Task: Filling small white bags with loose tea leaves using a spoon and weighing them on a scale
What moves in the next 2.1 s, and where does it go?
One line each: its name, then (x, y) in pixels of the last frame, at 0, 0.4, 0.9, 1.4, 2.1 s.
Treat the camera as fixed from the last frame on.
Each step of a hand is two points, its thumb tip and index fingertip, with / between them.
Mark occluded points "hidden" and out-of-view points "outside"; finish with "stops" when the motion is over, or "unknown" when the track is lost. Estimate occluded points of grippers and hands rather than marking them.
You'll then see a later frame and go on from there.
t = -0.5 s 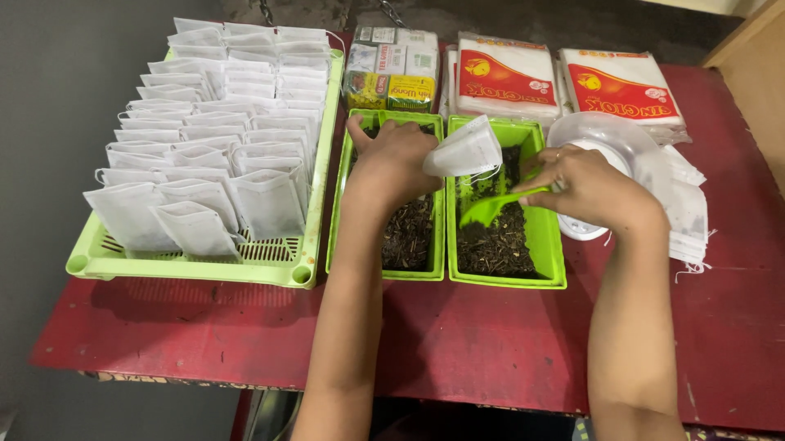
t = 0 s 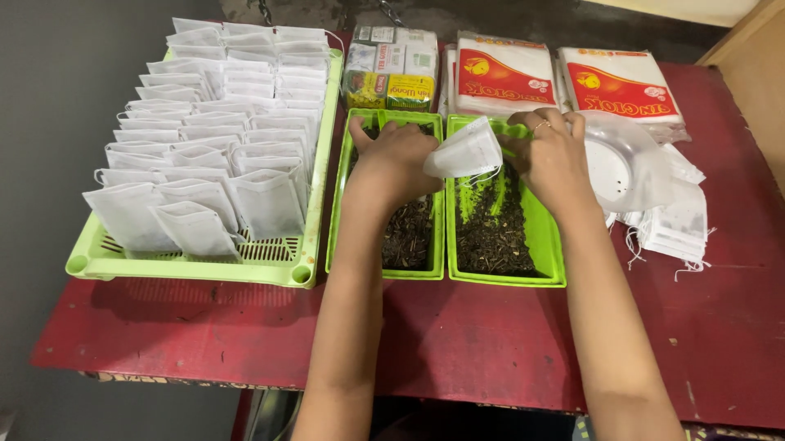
green plastic spoon: (504, 181) (511, 163) (518, 143) (528, 162) (516, 180)
left hand: (441, 173)/(432, 161) (441, 179)/(432, 158) (440, 181)/(433, 161) (433, 185)/(428, 179) (433, 189)/(427, 178)
right hand: (503, 156)/(502, 146) (507, 165)/(504, 162) (550, 154)/(536, 152) (551, 169)/(541, 159) (542, 184)/(531, 177)

